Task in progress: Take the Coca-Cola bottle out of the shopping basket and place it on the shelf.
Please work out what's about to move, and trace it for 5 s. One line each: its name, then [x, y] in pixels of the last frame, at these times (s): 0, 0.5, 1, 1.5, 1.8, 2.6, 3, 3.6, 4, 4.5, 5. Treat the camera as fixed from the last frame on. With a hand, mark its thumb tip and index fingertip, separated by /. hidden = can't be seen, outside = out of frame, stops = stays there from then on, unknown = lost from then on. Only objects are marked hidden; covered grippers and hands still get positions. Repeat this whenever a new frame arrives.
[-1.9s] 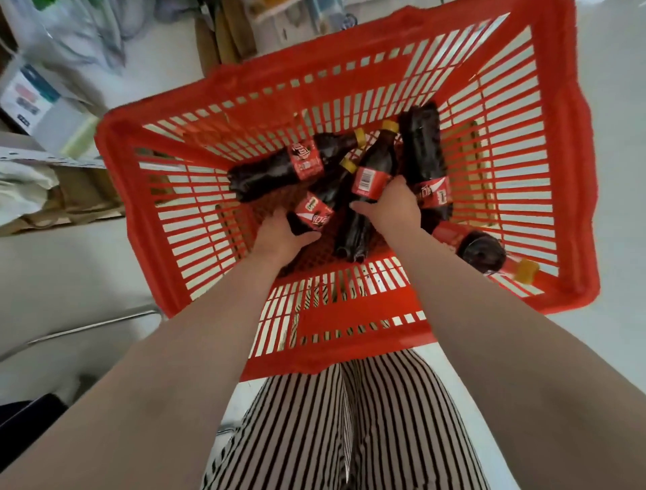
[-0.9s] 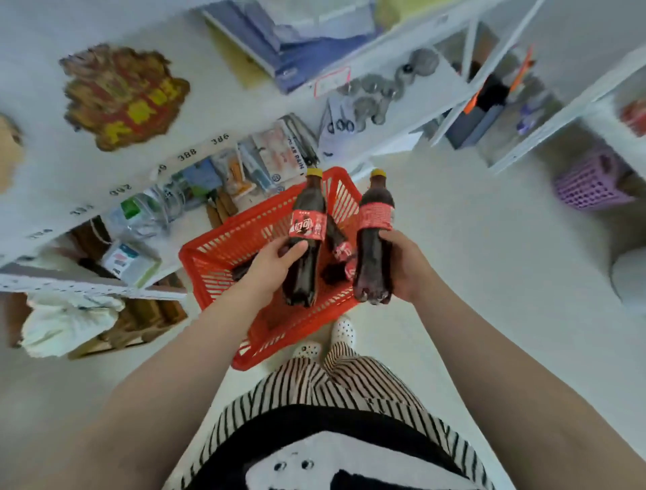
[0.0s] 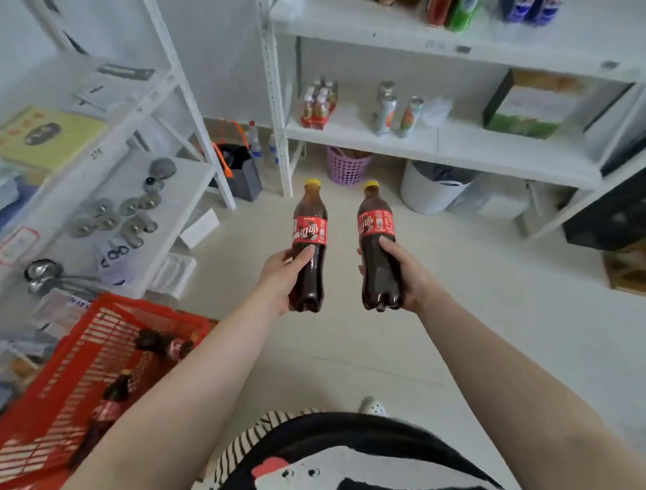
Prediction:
Coca-Cola bottle with yellow cap: [309, 247] [446, 188] [511, 121] [586, 90] [609, 54] outside outside outside outside outside outside
Coca-Cola bottle with yellow cap: [378, 245] [477, 217] [541, 165] [592, 131] [607, 99] [603, 29] [591, 34] [585, 36] [577, 21] [571, 10] [567, 10]
left hand: [314, 250]/[310, 255] [470, 186]/[451, 192] [531, 112]/[517, 124] [618, 78]/[592, 96] [634, 47]/[624, 54] outside [614, 4]/outside [609, 16]/[594, 4] [590, 3]/outside outside outside
right hand: [375, 241]/[360, 252] [503, 199]/[485, 206] [571, 124]/[563, 130] [643, 87]/[638, 89] outside [635, 5]/outside [630, 14]/outside [626, 19]/[634, 7] [613, 2]/outside outside outside

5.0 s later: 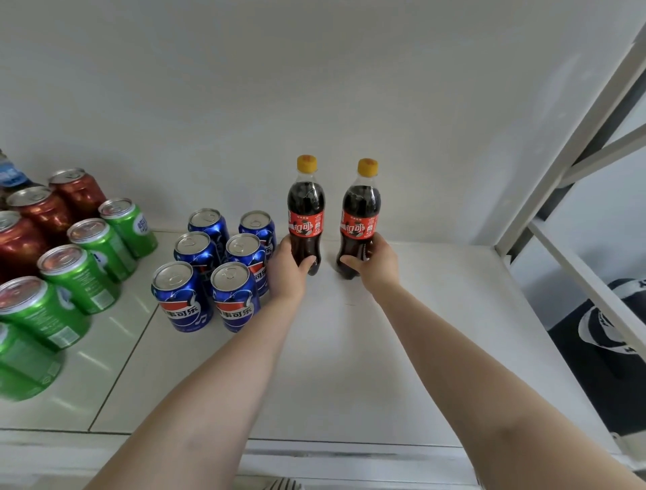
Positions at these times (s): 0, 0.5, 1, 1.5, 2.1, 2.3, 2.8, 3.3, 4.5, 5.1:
Coca-Cola bottle with yellow cap: [358, 220] [355, 234] stops
left hand: [313, 257]/[297, 239] [324, 276]/[301, 258] [232, 410]/[215, 373] outside unknown
right hand: [342, 259]/[359, 239] [354, 275]/[381, 254] [286, 385]/[287, 344] outside unknown

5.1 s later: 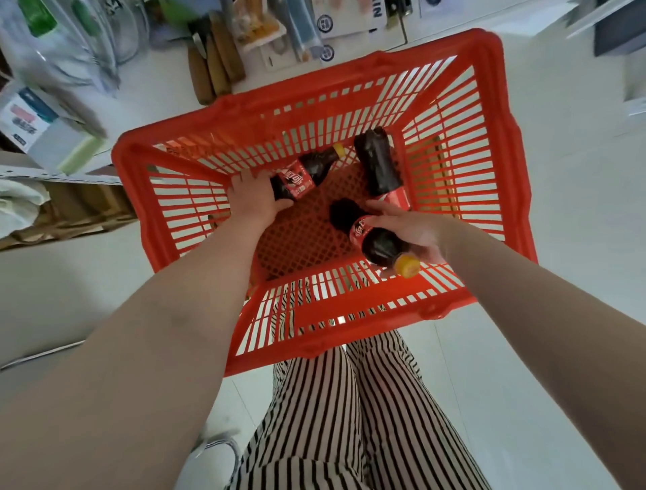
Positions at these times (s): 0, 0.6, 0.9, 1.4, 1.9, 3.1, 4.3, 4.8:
Coca-Cola bottle with yellow cap: [293, 182] [292, 198] [305, 195] [317, 201] [588, 149] outside outside outside
Coca-Cola bottle with yellow cap: [370, 236] [373, 216] [387, 189] [420, 204] outside outside outside outside
left hand: [291, 199]/[260, 173] [291, 208]/[272, 200] [303, 207]/[286, 196] [317, 222]/[299, 212] outside/[566, 199] outside outside outside
right hand: [364, 222]/[363, 208] [391, 239]/[370, 200] [365, 201]/[384, 178] [404, 195]/[415, 182] outside outside outside outside

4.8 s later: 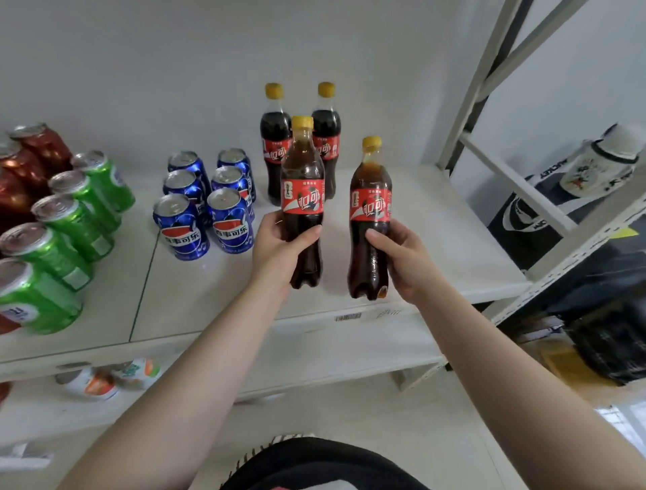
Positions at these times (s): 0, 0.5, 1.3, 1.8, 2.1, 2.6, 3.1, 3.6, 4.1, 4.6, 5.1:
Coca-Cola bottle with yellow cap: [303, 202] [287, 191] [281, 177] [280, 173] [283, 174] [281, 183] stops
Coca-Cola bottle with yellow cap: [370, 218] [339, 185] [334, 172] [330, 169] [333, 170] [328, 170] stops
left hand: [321, 230]/[299, 214] [308, 218]/[282, 189] [298, 209]/[276, 196] [294, 207]/[274, 193] [295, 205]/[272, 191] [295, 226]/[268, 210] [260, 448]/[230, 411] outside unknown
right hand: [366, 237]/[364, 223] [337, 217]/[342, 183] [330, 208]/[341, 191] [324, 204]/[337, 188] [323, 202]/[337, 185] [338, 222]/[355, 203] [297, 401]/[284, 359] outside unknown

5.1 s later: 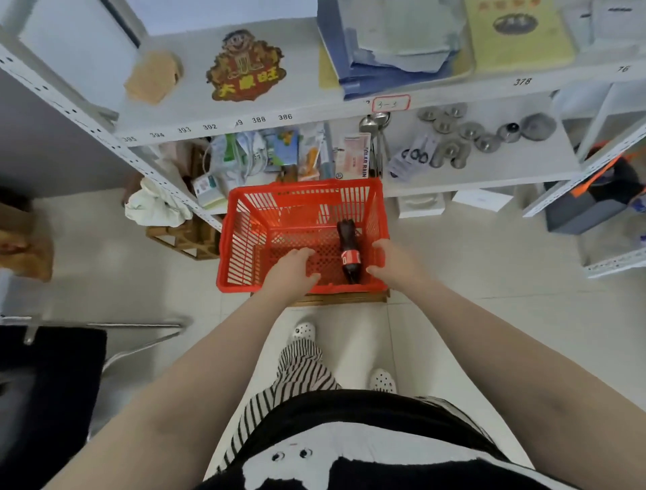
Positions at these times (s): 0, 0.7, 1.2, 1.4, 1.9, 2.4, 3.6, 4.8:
Coca-Cola bottle with yellow cap: [349, 251] [349, 251] [345, 255] [330, 253] [328, 225] [443, 303] outside hidden
left hand: [318, 273]/[311, 249] [334, 239]/[344, 226] [333, 248]/[349, 238] [319, 250]/[331, 238] [318, 224]/[316, 233] [424, 305]/[419, 319] outside unknown
right hand: [366, 268]/[374, 244] [342, 255]/[356, 252] [340, 267]/[355, 265] [329, 263]/[342, 257] [345, 202]/[377, 202] [497, 282]/[486, 278] unknown

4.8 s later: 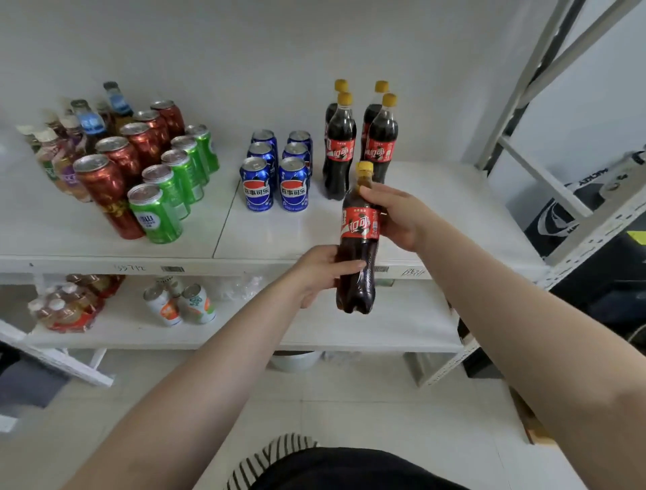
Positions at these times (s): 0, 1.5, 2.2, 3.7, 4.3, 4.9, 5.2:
Coca-Cola bottle with yellow cap: [381, 143] [381, 143] [381, 143] [381, 143] [374, 155] [376, 150] [377, 147]
Coca-Cola bottle with yellow cap: [359, 237] [340, 170] [339, 167] [338, 146] [334, 158] stops
left hand: [362, 266]/[362, 259] [341, 121]/[316, 107] [346, 134]/[329, 114] [356, 139]/[342, 123] [384, 184]/[370, 175] [379, 179]/[367, 174] [378, 182]/[365, 174]
right hand: [358, 194]/[354, 189] [328, 188]/[352, 161] [325, 192]/[342, 162] [358, 207]/[366, 200] [386, 146]/[396, 133] [384, 145]/[389, 131] [384, 144]/[389, 132]

